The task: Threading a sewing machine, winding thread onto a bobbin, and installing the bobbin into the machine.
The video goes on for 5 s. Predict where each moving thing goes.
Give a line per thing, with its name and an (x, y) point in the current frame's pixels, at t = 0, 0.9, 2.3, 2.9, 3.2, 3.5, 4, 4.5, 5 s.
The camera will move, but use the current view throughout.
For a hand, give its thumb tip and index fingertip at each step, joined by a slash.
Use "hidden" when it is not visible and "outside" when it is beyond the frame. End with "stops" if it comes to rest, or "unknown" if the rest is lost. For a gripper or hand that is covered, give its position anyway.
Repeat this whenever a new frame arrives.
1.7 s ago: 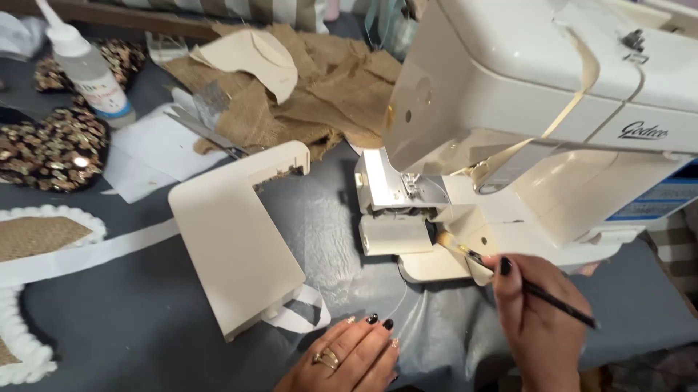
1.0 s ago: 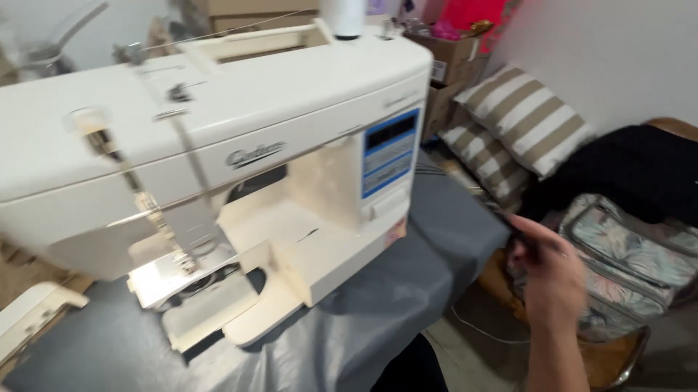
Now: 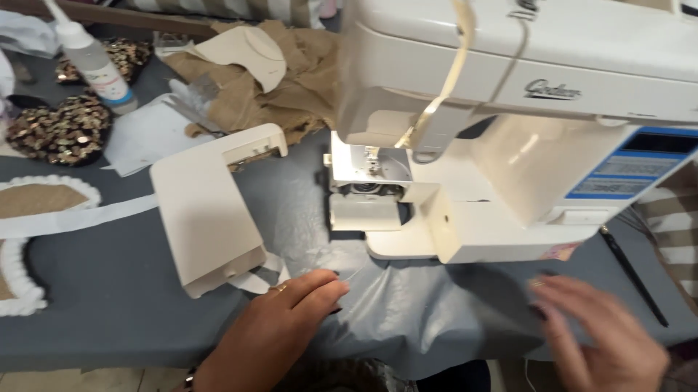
metal bobbin case: hidden (362, 285) hidden hidden (383, 268) (373, 270) (356, 276) (330, 317) hidden
left hand: (318, 318)/(343, 287) (327, 306)/(360, 279) (358, 193)/(352, 220) (334, 188)/(342, 212) (371, 273)/(372, 272) (360, 271)/(361, 282) (336, 268)/(358, 280) (302, 341)/(345, 301) (301, 308)/(296, 316)
right hand: (545, 306)/(537, 285) (363, 299)/(359, 268) (420, 310)/(409, 300) (421, 309)/(410, 301) (398, 300)/(412, 246) (389, 307)/(388, 271) (385, 306)/(388, 272) (356, 278)/(355, 259) (505, 276)/(530, 267)

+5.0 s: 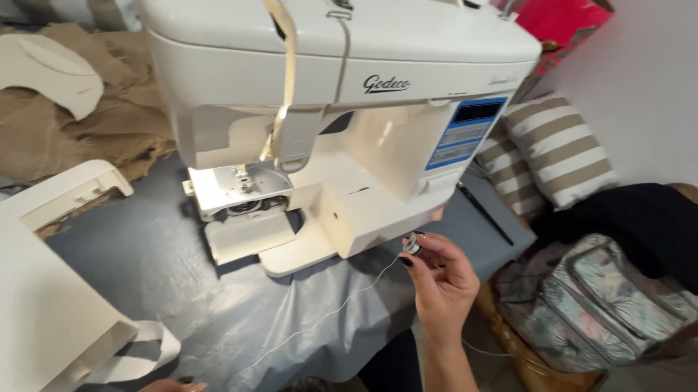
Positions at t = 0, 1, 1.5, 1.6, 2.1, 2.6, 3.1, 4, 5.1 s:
small metal bobbin: (411, 244) (418, 250) (333, 303) (332, 313) (260, 342) (241, 339) (244, 339) (256, 353) (258, 349)
white thread strand: (333, 311) (342, 301) (327, 316) (323, 319) (299, 342) (291, 336) (295, 342) (295, 343) (300, 329)
left hand: (216, 361)/(213, 372) outside/(222, 331) (322, 299)/(331, 307) (317, 343)/(341, 295) (255, 357)/(266, 325) (232, 355)/(243, 327) (230, 354)/(243, 324) (247, 372)/(254, 348) (247, 364)/(255, 342)
right hand: (405, 256)/(422, 241) (418, 261)/(440, 244) (330, 317)/(336, 299) (332, 320)/(342, 303) (267, 200)/(276, 191) (236, 169)/(241, 170) (286, 208)/(269, 210) (245, 170)/(252, 176) (313, 278)/(288, 286)

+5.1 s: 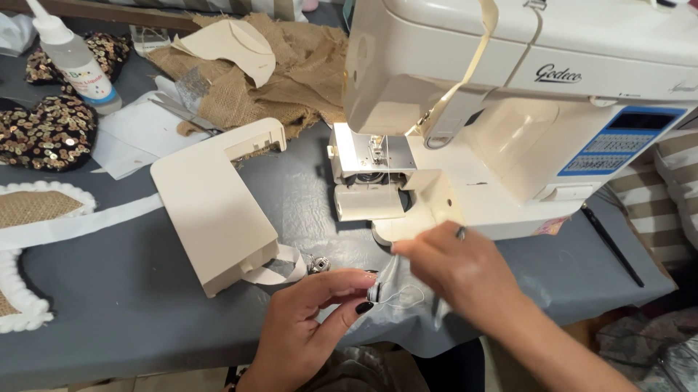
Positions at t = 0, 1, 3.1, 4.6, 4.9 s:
small metal bobbin: (373, 292) (377, 295) hidden hidden (357, 297)
white thread strand: (404, 292) hidden (456, 267) (456, 267) hidden
left hand: (362, 301)/(372, 285) (362, 308)/(371, 281) (339, 349)/(352, 344) (304, 364)/(318, 374) (334, 305)/(348, 287)
right hand: (421, 252)/(399, 251) (470, 324)/(452, 292) (637, 365)/(618, 352) (354, 351)/(341, 330) (374, 218)/(389, 189)

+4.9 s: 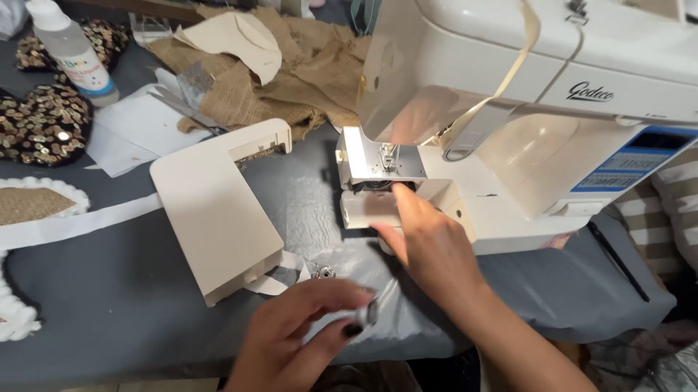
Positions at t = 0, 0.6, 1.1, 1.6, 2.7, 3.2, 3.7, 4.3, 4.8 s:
small metal bobbin: (369, 313) (398, 284) (410, 300) (418, 297) (435, 294) (434, 291) (471, 323) hidden hidden
white spool thread: hidden (402, 214) (405, 220) (408, 223) (418, 226) (420, 226) hidden hidden hidden
left hand: (345, 320)/(359, 301) (390, 292)/(400, 275) (401, 311)/(410, 293) (408, 306)/(418, 288) (419, 303)/(431, 286) (424, 300)/(426, 283) (435, 296)/(462, 272) (464, 310)/(475, 317) outside
right hand: (381, 225)/(396, 195) (426, 293)/(410, 285) (431, 330)/(428, 326) (426, 321)/(431, 314) (449, 282)/(444, 279) (456, 303)/(447, 285) (447, 341)/(467, 320) outside/(667, 383) outside

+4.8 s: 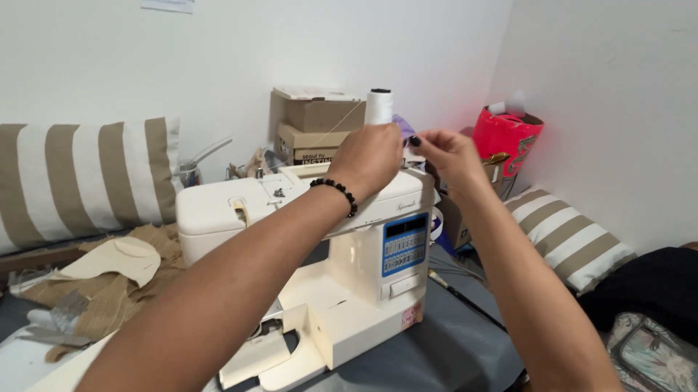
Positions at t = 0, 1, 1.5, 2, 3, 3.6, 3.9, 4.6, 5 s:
left hand: (406, 143)/(395, 157) (414, 139)/(402, 155) (423, 134)/(409, 165) (421, 131)/(405, 167) (416, 133)/(403, 165) (419, 131)/(405, 166) (423, 136)/(406, 163) stops
right hand: (410, 139)/(415, 137) (399, 144)/(391, 152) (405, 168)/(409, 168) (400, 168)/(404, 169) (399, 163)/(398, 159) (406, 147)/(406, 160) (403, 163)/(407, 167) stops

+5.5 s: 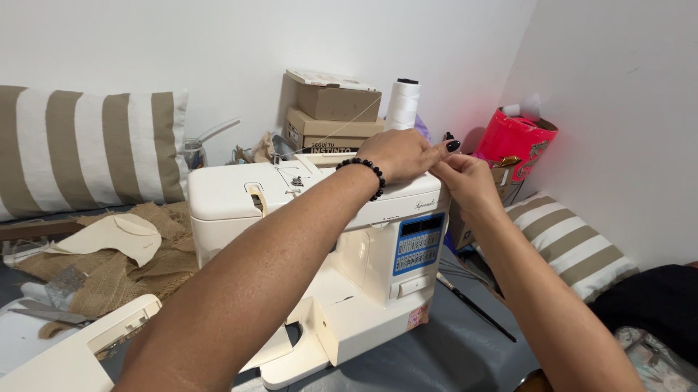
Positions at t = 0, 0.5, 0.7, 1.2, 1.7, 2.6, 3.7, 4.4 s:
left hand: (453, 139)/(433, 163) (453, 140)/(432, 165) (452, 140)/(431, 165) (453, 142)/(428, 165) (456, 146)/(429, 162) (451, 145)/(421, 161) (438, 152)/(421, 156) (362, 343)/(370, 341)
right hand: (426, 163)/(428, 164) (421, 164)/(425, 168) (426, 164)/(429, 167) (424, 162)/(430, 166) (426, 167)/(430, 168) (434, 165)/(437, 167) (433, 138)/(420, 158) (388, 329)/(392, 328)

